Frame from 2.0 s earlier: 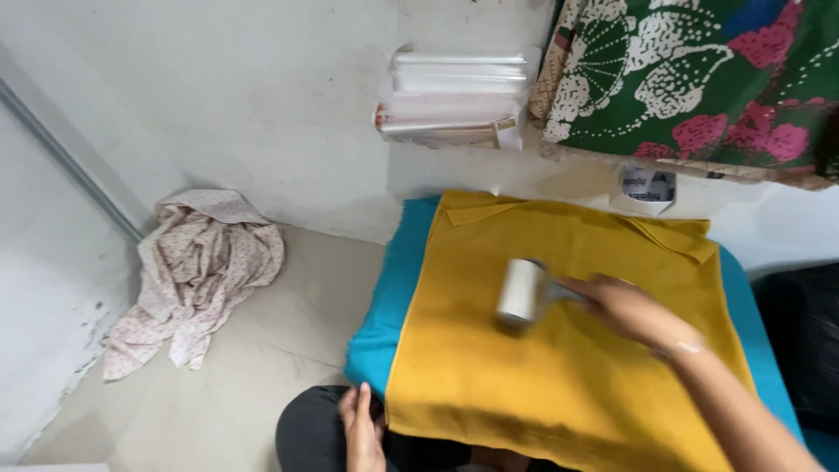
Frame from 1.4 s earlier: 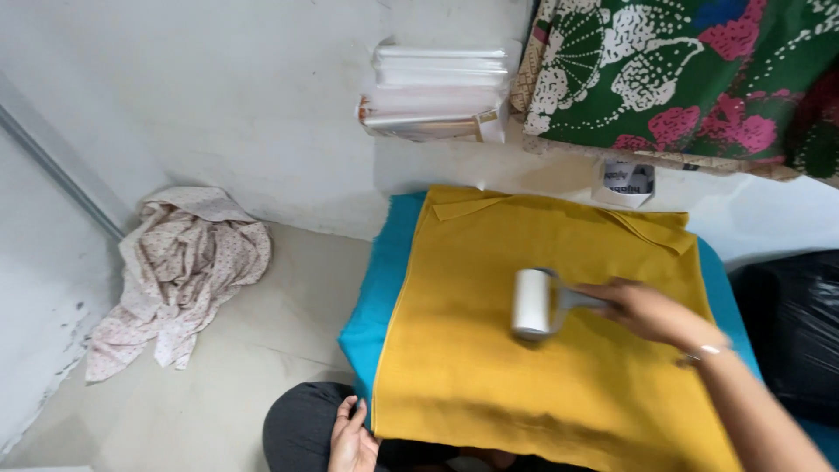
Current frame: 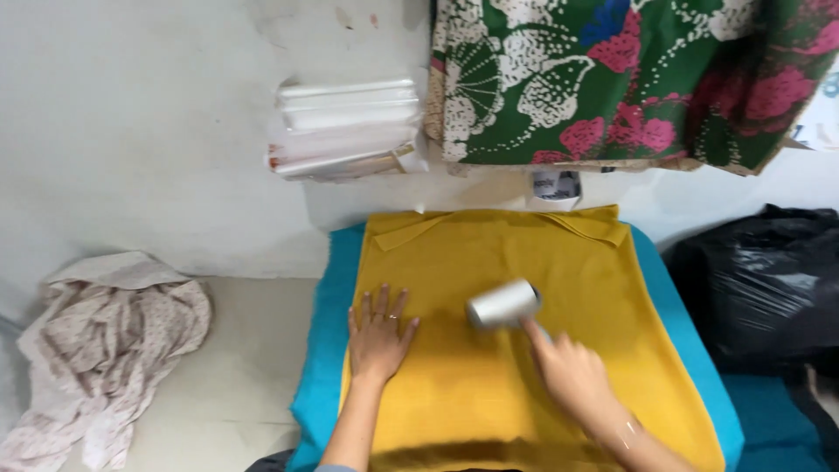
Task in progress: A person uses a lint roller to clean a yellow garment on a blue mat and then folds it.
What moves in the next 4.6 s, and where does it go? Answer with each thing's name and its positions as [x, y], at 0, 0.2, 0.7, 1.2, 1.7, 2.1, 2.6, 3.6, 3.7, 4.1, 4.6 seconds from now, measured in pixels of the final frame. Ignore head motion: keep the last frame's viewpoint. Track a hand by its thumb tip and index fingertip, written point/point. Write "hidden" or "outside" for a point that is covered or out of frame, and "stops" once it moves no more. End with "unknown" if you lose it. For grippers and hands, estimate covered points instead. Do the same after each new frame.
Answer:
white lint roller with grey handle: [507, 309] [558, 321] [630, 293] [617, 254] [654, 318] [458, 325] [477, 323] [373, 365] [400, 362] [457, 360] [439, 380]
left hand: [416, 322]/[400, 291] [417, 324]/[401, 292] [418, 325]/[401, 294] [417, 325]/[400, 295] [388, 329]/[358, 303] [371, 340]/[347, 338] [359, 337]/[348, 320] [338, 410]/[314, 389] [337, 410]/[317, 390] [341, 406]/[321, 389] [334, 422]/[319, 392]
right hand: [542, 351]/[529, 312] [589, 365]/[583, 326] [642, 329]/[650, 304] [632, 291]/[638, 265] [716, 365]/[702, 329] [513, 331]/[494, 311] [534, 330]/[515, 312] [438, 359]/[404, 346] [463, 363]/[430, 344] [517, 362]/[483, 341] [502, 393]/[471, 364]

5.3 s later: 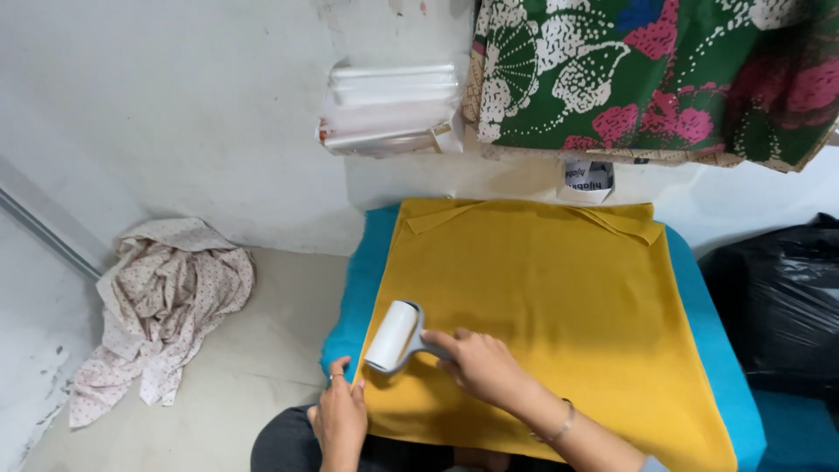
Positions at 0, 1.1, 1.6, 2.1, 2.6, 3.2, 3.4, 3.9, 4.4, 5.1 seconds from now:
white lint roller with grey handle: [400, 337] [538, 278] [641, 241] [663, 358] [660, 277] [453, 328] [441, 327] [608, 363] [551, 352] [640, 259]
left hand: [357, 384]/[343, 360] [493, 342]/[467, 301] [496, 344]/[468, 304] [495, 346]/[467, 307] [493, 341]/[468, 304] [405, 343]/[395, 312] [405, 343]/[393, 311] [413, 347]/[393, 311] stops
right hand: [449, 364]/[431, 336] [556, 320]/[558, 288] [647, 277]/[655, 259] [674, 410]/[686, 376] [673, 320]/[679, 293] [508, 342]/[483, 325] [499, 338]/[470, 326] [687, 384]/[638, 360] [625, 379]/[579, 354] [659, 296]/[656, 272]

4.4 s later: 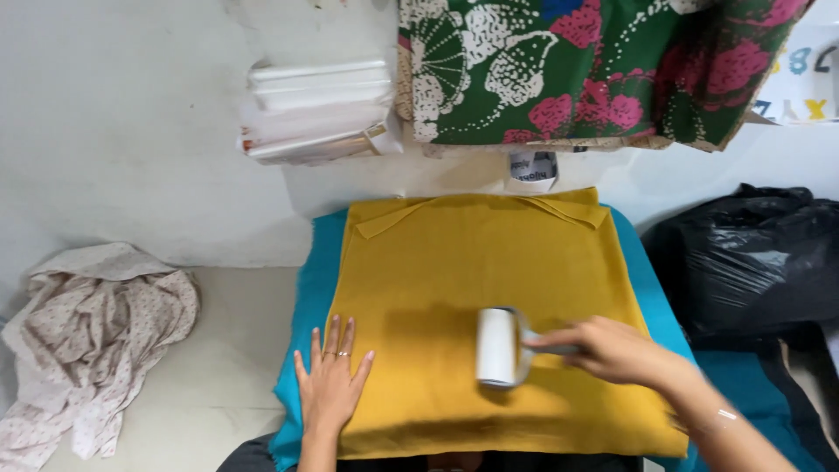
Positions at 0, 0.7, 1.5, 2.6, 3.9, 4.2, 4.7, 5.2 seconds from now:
white lint roller with grey handle: [506, 346] [583, 242] [612, 282] [404, 366] [428, 380] [485, 389] [531, 394] [571, 273]
left hand: [372, 357]/[348, 322] [372, 360]/[348, 327] [370, 361]/[347, 328] [331, 422]/[309, 424] [316, 431]/[323, 409] [384, 379]/[379, 357] [426, 348]/[407, 314] [427, 348]/[406, 317]
right hand: [577, 363]/[532, 344] [604, 276]/[599, 252] [622, 326]/[625, 291] [460, 376]/[438, 350] [487, 395]/[458, 371] [544, 414]/[516, 384] [594, 435]/[569, 396] [595, 315]/[599, 282]

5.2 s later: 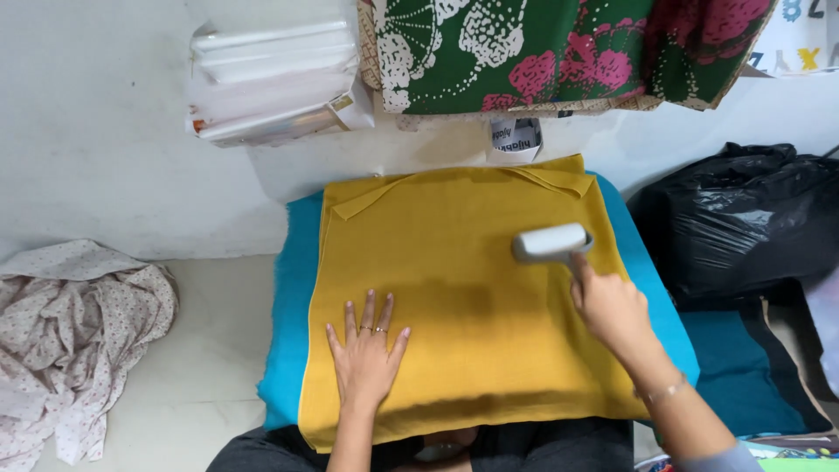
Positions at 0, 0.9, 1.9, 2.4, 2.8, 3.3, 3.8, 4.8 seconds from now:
white lint roller with grey handle: [554, 245] [573, 195] [599, 228] outside [818, 47] [809, 67] hidden hidden
mustard yellow garment: [465, 298] [465, 298] [465, 298] [465, 298] [465, 298] [465, 298] [481, 289] [468, 295]
left hand: [409, 331]/[387, 300] [408, 338]/[383, 304] [399, 339]/[378, 305] [401, 341]/[379, 307] [408, 342]/[385, 307] [411, 335]/[388, 303] [340, 234]/[345, 204] [331, 206]/[332, 201]
right hand: [579, 288]/[582, 253] [588, 229]/[594, 206] [612, 270]/[623, 241] outside [804, 110]/outside [771, 157]/[822, 132] [580, 209]/[577, 183] [576, 189]/[580, 189]

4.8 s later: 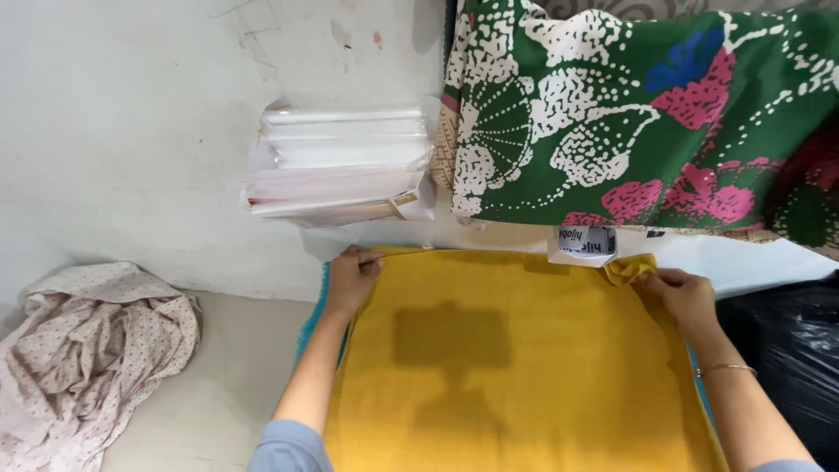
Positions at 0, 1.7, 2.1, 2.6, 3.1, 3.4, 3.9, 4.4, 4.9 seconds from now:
mustard yellow garment: [511, 380] outside [532, 390] [521, 362] [512, 378] [512, 387] [515, 394] [514, 396] [519, 400]
left hand: [379, 263]/[382, 258] [351, 267]/[295, 254] [402, 284]/[385, 268] [399, 269]/[394, 245] [362, 389]/[339, 361] [346, 461]/[320, 449] outside/[312, 452] outside/[309, 464] [521, 445]/[491, 387]
right hand: [649, 280]/[653, 279] outside [691, 306]/[710, 287] [635, 287]/[646, 276] [715, 407]/[734, 384] outside/[732, 471] outside/[736, 452] outside [549, 399]/[548, 355]

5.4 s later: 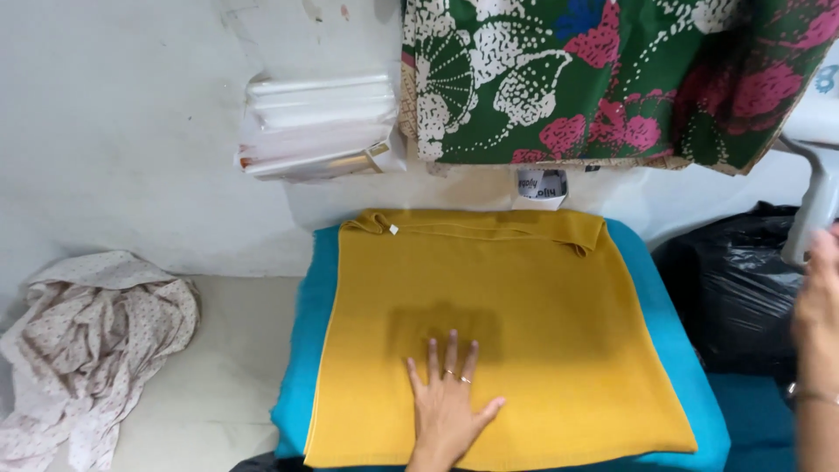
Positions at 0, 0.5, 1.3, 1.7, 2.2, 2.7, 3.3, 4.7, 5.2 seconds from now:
white lint roller with grey handle: [818, 138] [664, 221] [455, 334] [569, 362] [387, 369] [529, 381] [346, 391] [458, 379] [459, 259]
left hand: [502, 401]/[471, 343] outside/[436, 466] [451, 443]/[451, 440] [446, 439]/[449, 441] [363, 436]/[363, 428] [322, 436]/[316, 436] [324, 413]/[301, 408] [380, 364]/[356, 335] [385, 370]/[354, 342]
right hand: [824, 259]/[815, 233] [761, 244]/[762, 229] [513, 354]/[492, 328] [649, 374]/[612, 349] [458, 368]/[421, 351] [608, 381]/[571, 365] [410, 395]/[382, 379] [502, 418]/[489, 382] [482, 286]/[479, 261]

